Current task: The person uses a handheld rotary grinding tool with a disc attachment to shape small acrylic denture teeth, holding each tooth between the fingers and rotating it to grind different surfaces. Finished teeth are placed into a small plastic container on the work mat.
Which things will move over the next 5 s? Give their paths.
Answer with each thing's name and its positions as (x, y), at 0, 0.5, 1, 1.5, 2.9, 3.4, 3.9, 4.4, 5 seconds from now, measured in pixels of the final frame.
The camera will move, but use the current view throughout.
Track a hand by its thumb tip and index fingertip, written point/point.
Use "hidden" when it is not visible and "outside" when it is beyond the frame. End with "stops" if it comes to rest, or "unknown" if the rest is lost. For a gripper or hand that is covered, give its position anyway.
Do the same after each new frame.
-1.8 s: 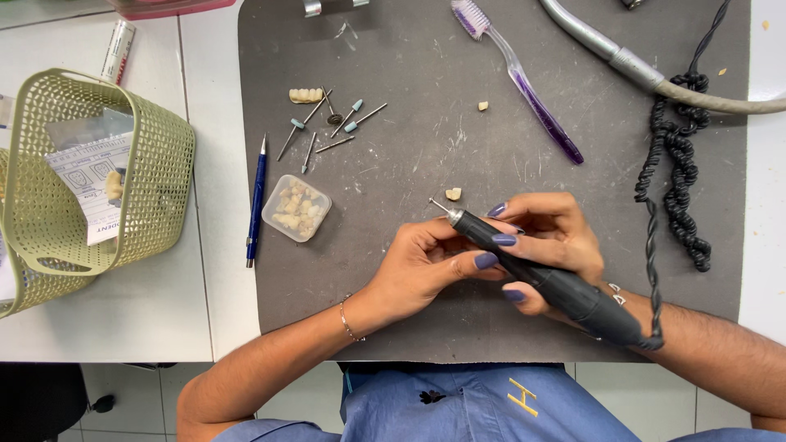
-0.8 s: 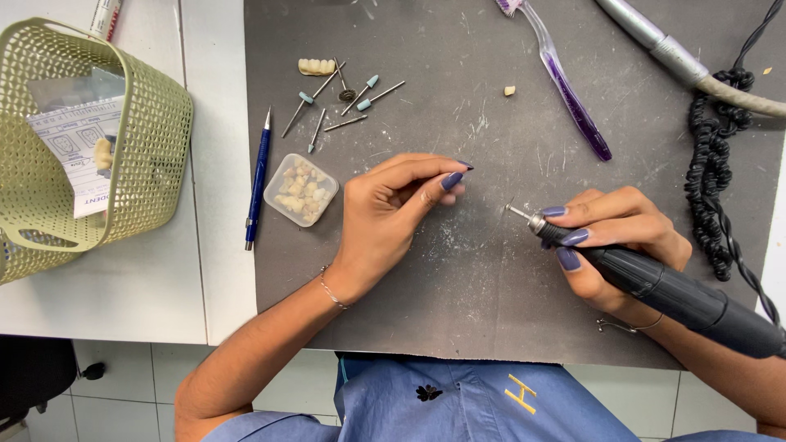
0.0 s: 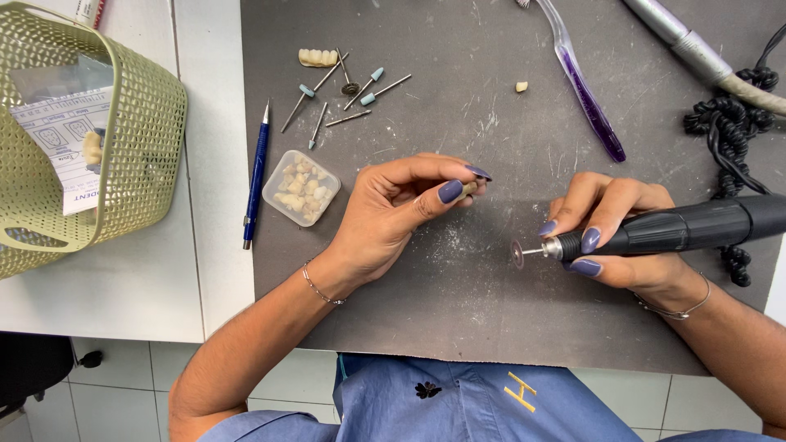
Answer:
black rotary grinding handpiece with disc: (673, 228) (667, 222) (675, 222) (672, 219) (662, 213) stops
small acrylic denture tooth: (470, 188) (476, 197) (497, 225) (491, 222) (513, 248) stops
left hand: (450, 194)/(470, 176) (451, 200)/(472, 184) (472, 236)/(488, 217) (470, 226)/(485, 212) (489, 253)/(497, 190) (492, 253)/(498, 194) (493, 253)/(499, 195) (492, 251)/(496, 192) (491, 250)/(492, 198)
right hand: (581, 265)/(597, 247) (573, 256)/(579, 240) (577, 264)/(581, 246) (578, 249)/(582, 230) (581, 256)/(583, 242) (583, 256)/(584, 242) (583, 254)/(583, 243) (586, 250)/(589, 237) (589, 247)/(595, 241)

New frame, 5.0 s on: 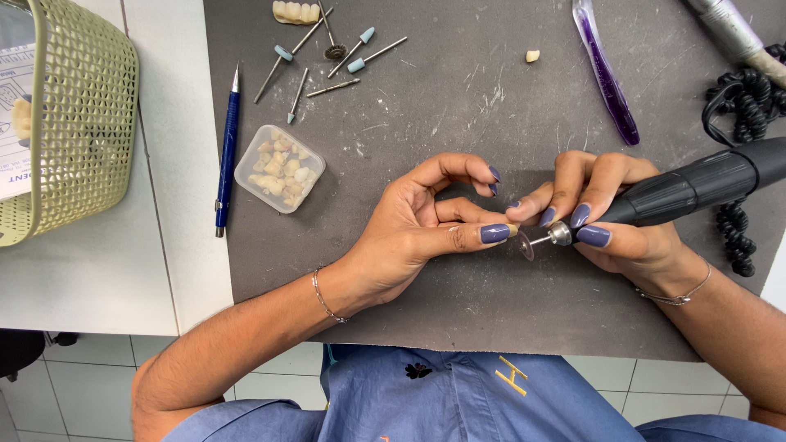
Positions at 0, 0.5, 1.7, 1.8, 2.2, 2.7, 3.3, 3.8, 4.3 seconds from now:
black rotary grinding handpiece with disc: (669, 194) (670, 195) (670, 200) (670, 201) (669, 199) (664, 201) stops
left hand: (485, 234)/(488, 179) (485, 233)/(486, 178) (485, 233)/(481, 188) (488, 230)/(481, 187) (484, 232)/(477, 189) (477, 232)/(469, 188) (472, 236)/(452, 202) stops
right hand: (586, 231)/(592, 226) (587, 230)/(593, 227) (584, 235)/(587, 224) (582, 234)/(583, 225) (582, 234)/(588, 228) (573, 234)/(580, 228) (574, 236)/(576, 224) (561, 241)/(564, 231) (572, 236)/(576, 226)

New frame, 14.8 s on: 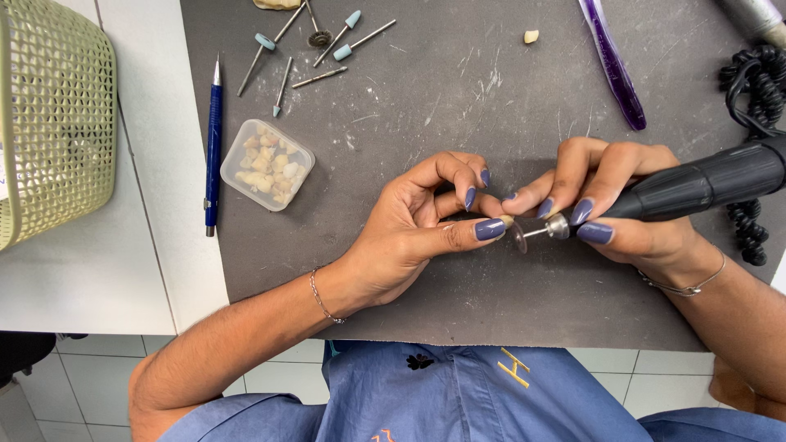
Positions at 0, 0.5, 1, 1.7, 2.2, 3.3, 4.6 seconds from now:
black rotary grinding handpiece with disc: (675, 190) (674, 192) (673, 194) (674, 198) (696, 170) (696, 161) (692, 165)
small acrylic denture tooth: (507, 221) (507, 222) (509, 222) (510, 222) (507, 217) (492, 230) (478, 228)
left hand: (487, 233)/(469, 202) (487, 237)/(466, 204) (490, 236)/(466, 208) (489, 238)/(466, 210) (484, 229)/(466, 198) (472, 216)/(481, 197) (465, 209)/(484, 186)
right hand: (590, 227)/(590, 217) (588, 229)/(586, 214) (582, 230)/(580, 217) (587, 231)/(587, 218) (626, 191)/(625, 183) (644, 175)/(646, 174) (641, 183)/(641, 182)

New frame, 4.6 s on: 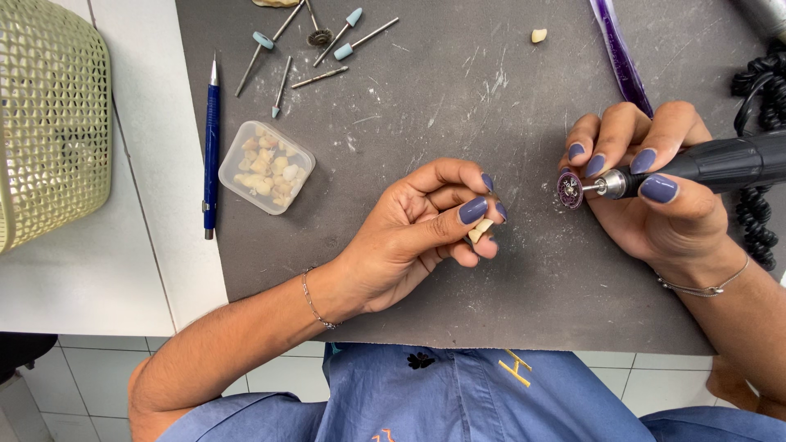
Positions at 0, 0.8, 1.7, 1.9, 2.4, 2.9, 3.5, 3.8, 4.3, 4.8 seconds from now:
black rotary grinding handpiece with disc: (700, 167) (702, 167) (656, 247) (653, 250) (673, 235) (681, 228) (683, 226) (679, 235) (675, 268) (669, 276)
small acrylic denture tooth: (480, 230) (474, 210) (485, 194) (486, 192) (487, 186) (485, 186) (488, 185) (489, 188) (500, 206) (501, 204)
left hand: (468, 210)/(486, 186) (457, 193)/(468, 172) (473, 204)/(477, 161) (477, 201)/(488, 184) (476, 201)/(487, 172) (469, 196)/(484, 172) (468, 198)/(479, 172) (469, 197)/(478, 180) (480, 217)/(494, 178) (482, 222)/(493, 168)
right hand: (647, 185)/(648, 183) (644, 187)/(646, 183) (540, 270)/(553, 249) (536, 268)/(550, 250) (569, 245)/(583, 218) (587, 249)/(596, 217) (584, 246)/(596, 210) (581, 251)/(596, 219) (569, 251)/(596, 209) (562, 252)/(588, 216)

